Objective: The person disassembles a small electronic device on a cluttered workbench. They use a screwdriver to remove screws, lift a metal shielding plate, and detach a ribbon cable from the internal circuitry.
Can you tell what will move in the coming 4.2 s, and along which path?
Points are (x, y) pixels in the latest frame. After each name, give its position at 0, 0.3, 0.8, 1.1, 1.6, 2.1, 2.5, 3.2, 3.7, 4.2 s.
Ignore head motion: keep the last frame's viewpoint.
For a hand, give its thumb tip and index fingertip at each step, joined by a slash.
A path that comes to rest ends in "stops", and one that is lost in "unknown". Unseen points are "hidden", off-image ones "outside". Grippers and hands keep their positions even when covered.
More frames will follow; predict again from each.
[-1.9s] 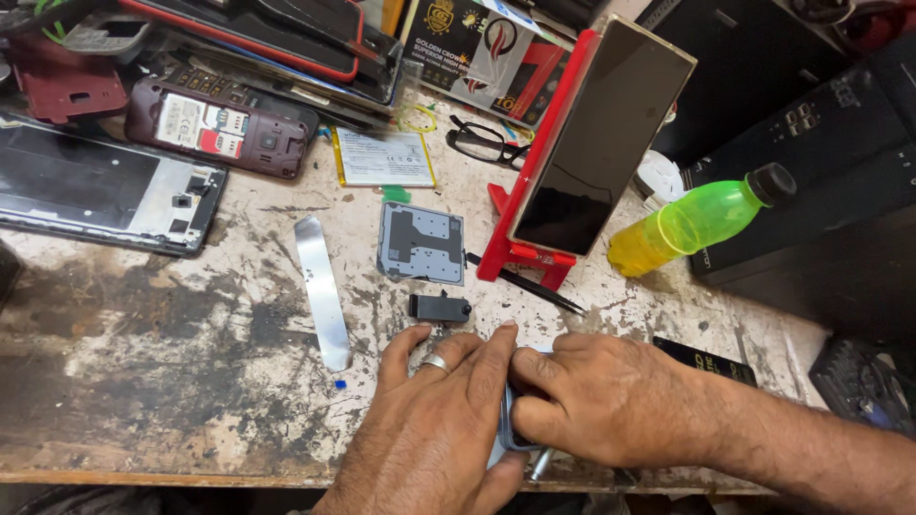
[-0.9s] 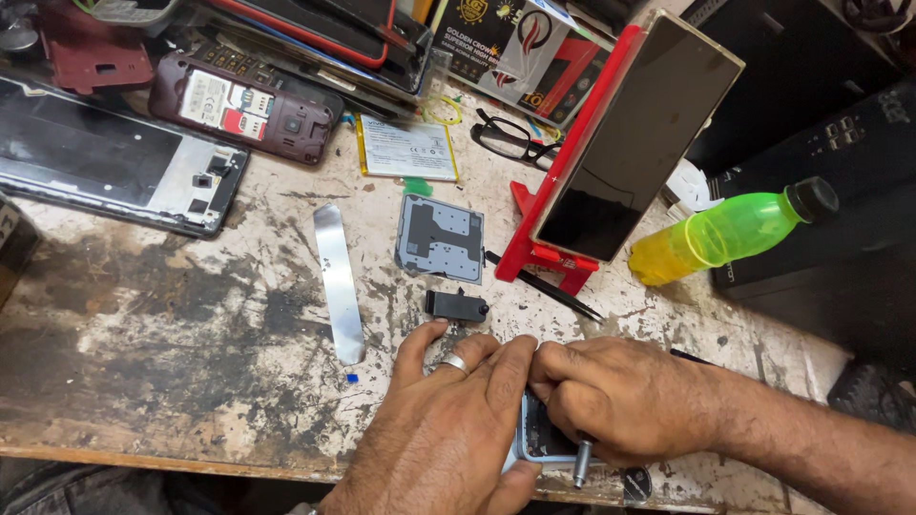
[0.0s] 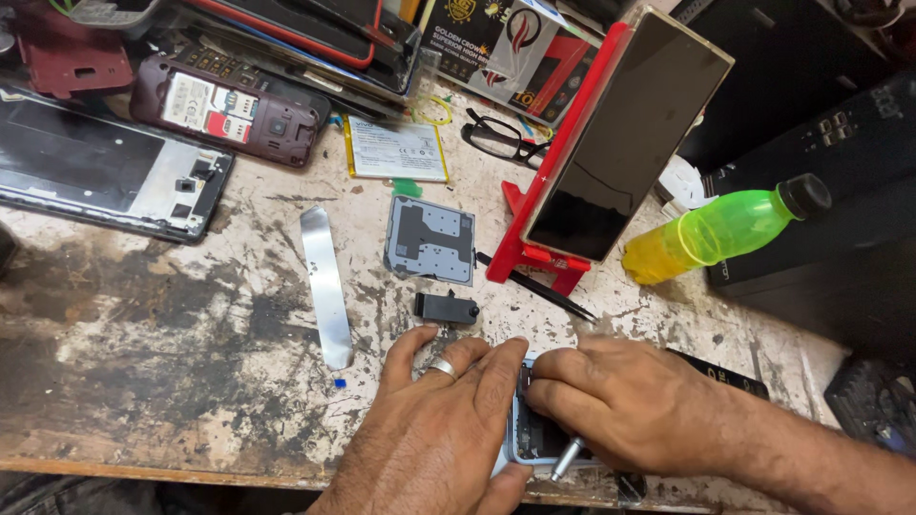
silver precision screwdriver: (572, 449) (581, 455) (571, 443) (562, 445) (561, 461) (599, 410) (585, 427) (595, 434) (620, 415) (647, 384)
left hand: (509, 473)/(502, 341) (508, 478)/(502, 347) (509, 476)/(503, 329) (519, 477)/(512, 318) (517, 473)/(507, 336) (514, 472)/(505, 338) (515, 467)/(509, 338) (513, 473)/(511, 343) (507, 474)/(507, 341) (524, 473)/(525, 349)
right hand: (558, 425)/(534, 389) (557, 427)/(540, 396) (566, 428)/(541, 412) (558, 427)/(533, 410) (548, 442)/(548, 418) (570, 396)/(561, 389) (560, 421)/(542, 395) (575, 419)/(557, 402) (600, 411)/(563, 408) (619, 395)/(593, 397)

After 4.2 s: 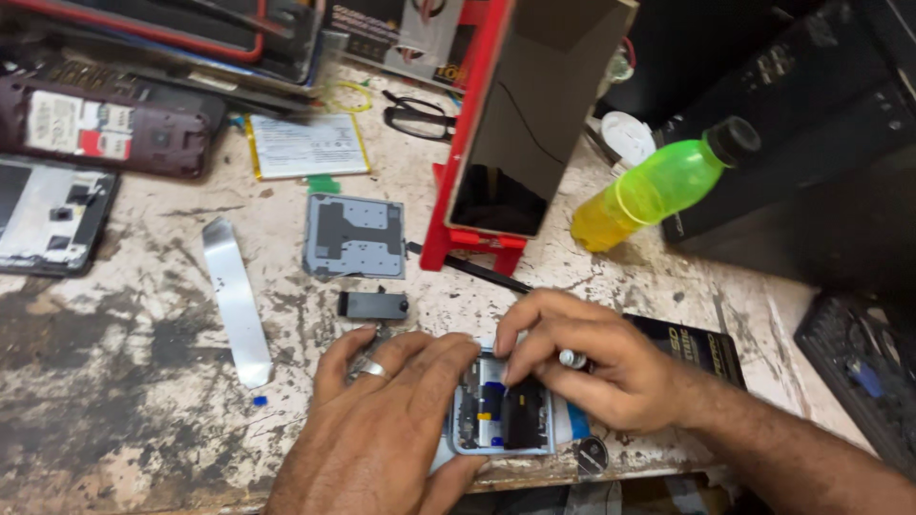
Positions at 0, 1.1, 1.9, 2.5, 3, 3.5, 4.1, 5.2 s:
silver precision screwdriver: (575, 360) (668, 398) (615, 407) (621, 402) (606, 400) (596, 384) (593, 388) (629, 412)
opened light-blue phone body: (504, 405) (507, 407) (502, 409) (505, 410) (506, 411) (505, 414) (510, 418) (544, 421)
white and blue HD+ packet: (515, 408) (511, 405) (498, 415) stops
left hand: (464, 466)/(454, 340) (491, 471)/(442, 362) (487, 475)/(444, 362) (486, 475)/(447, 361) (486, 480)/(450, 364) (484, 479)/(448, 362) (495, 484)/(453, 360) (536, 446)/(543, 389)
right hand: (550, 375)/(521, 381) (664, 408)/(714, 342) (608, 428)/(635, 405) (603, 422)/(623, 387) (606, 434)/(590, 388) (603, 413)/(598, 382) (597, 416)/(573, 360) (636, 441)/(613, 401)

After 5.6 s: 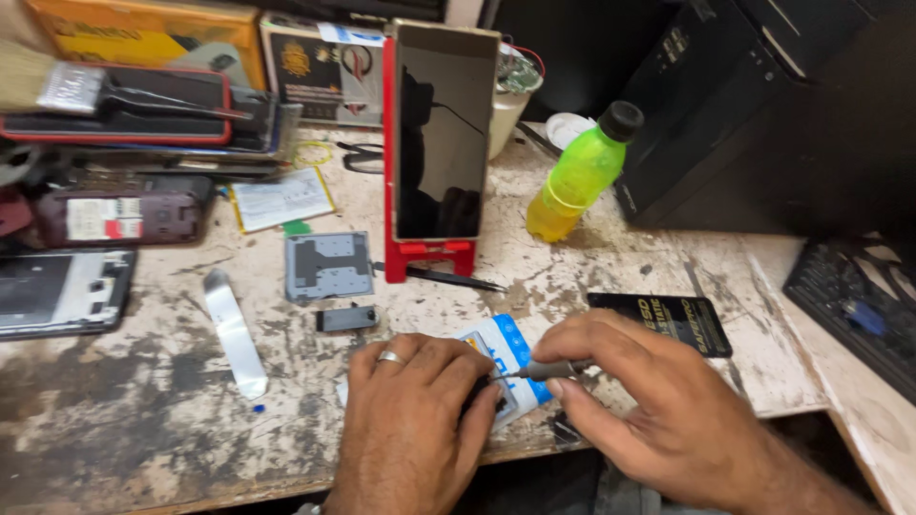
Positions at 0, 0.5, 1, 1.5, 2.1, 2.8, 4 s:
silver precision screwdriver: (551, 370) (580, 339) (586, 333) (580, 343) (545, 346) hidden (502, 338)
opened light-blue phone body: (479, 386) (454, 391) (454, 391) (454, 391) (451, 391) (445, 391) (442, 386)
left hand: (490, 396)/(486, 365) (342, 286)/(345, 268) (322, 272)/(325, 253) (437, 411)/(404, 347) (483, 440)/(431, 338) (476, 441)/(431, 339) (475, 410)/(440, 330)
right hand: (558, 396)/(544, 357) (578, 365)/(575, 324) (585, 360)/(585, 322) (568, 363)/(570, 336) (518, 369)/(531, 342) (500, 361)/(504, 327) (514, 363)/(483, 324)

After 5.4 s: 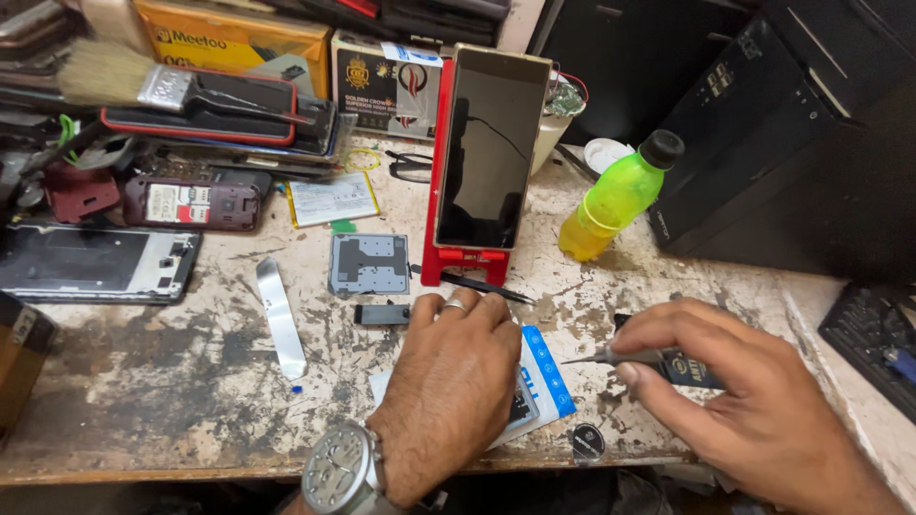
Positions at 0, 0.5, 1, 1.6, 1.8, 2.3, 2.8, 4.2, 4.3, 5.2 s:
silver precision screwdriver: (633, 355) (661, 362) (637, 361) (606, 412) (593, 438) (570, 466) (548, 443) (534, 437) (530, 437) (603, 440)
opened light-blue phone body: (515, 408) (515, 408) (515, 408) (515, 408) (515, 408) (515, 408) (515, 408) (509, 382) (510, 381) (501, 377)
left hand: (500, 368)/(494, 346) (494, 347)/(483, 331) (381, 275)/(367, 265) (377, 283)/(369, 280) (379, 285)/(369, 274) (380, 277)/(372, 268) (479, 384)/(461, 329) (498, 454)/(476, 345) stops
right hand: (632, 383)/(622, 355) (667, 387)/(667, 357) (637, 366)/(633, 344) (591, 422)/(595, 403) (569, 441)/(578, 416) (544, 462)/(548, 434) (537, 477)/(534, 438) (536, 504)/(536, 473) (516, 493)/(532, 477) (589, 449)/(599, 413)

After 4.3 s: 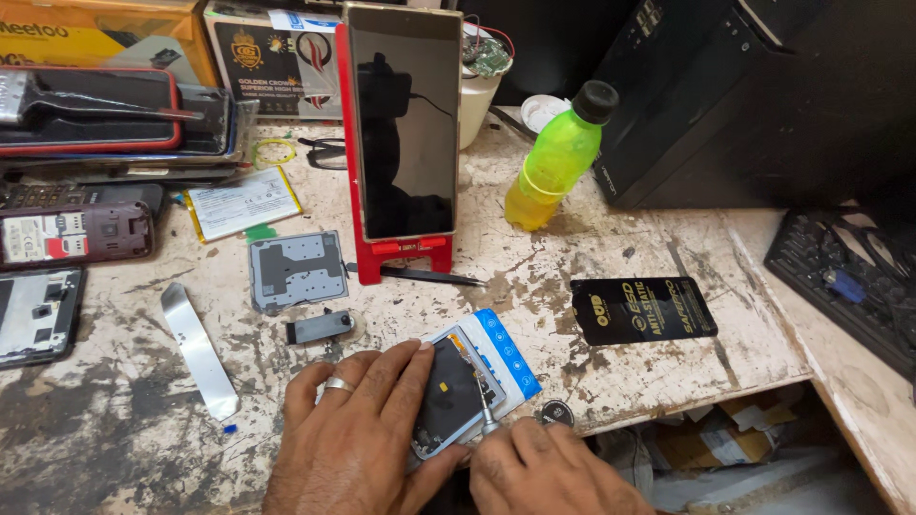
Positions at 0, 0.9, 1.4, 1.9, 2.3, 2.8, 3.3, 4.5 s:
silver precision screwdriver: (490, 426) (559, 421) (547, 437) (549, 442) (520, 422) (525, 424) (542, 444) (519, 431)
right hand: (481, 487)/(497, 466) (546, 432)/(552, 394) (527, 445)/(525, 413) (524, 442)/(526, 413) (515, 458)/(505, 426) (521, 457)/(512, 428) (526, 454)/(519, 421) (522, 466)/(499, 428)

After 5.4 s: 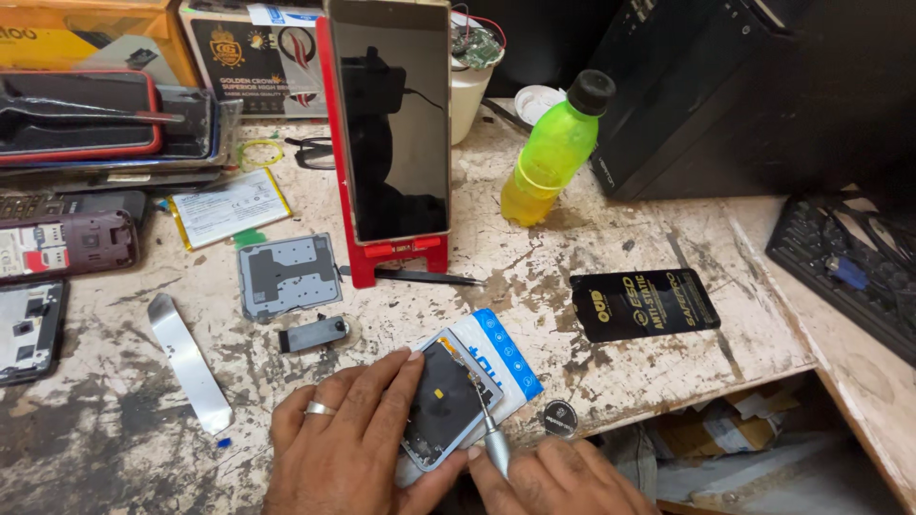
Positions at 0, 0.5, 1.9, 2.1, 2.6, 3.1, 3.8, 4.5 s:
silver precision screwdriver: (497, 446) (516, 419) (486, 430) (486, 429) (606, 330) (494, 361) (477, 350) (470, 349)
opened light-blue phone body: (437, 399) (437, 400) (439, 400) (437, 398) (426, 410) stops
left hand: (456, 458)/(411, 355) (453, 463)/(410, 357) (449, 468)/(410, 361) (457, 464)/(409, 356) (425, 474)/(403, 362) stops
right hand: (503, 499)/(480, 457) (520, 465)/(502, 427) (462, 494)/(465, 420) (463, 487)/(468, 417) (569, 356)/(562, 353) (481, 385)/(466, 367) (456, 388)/(458, 374) (450, 376)/(455, 364)

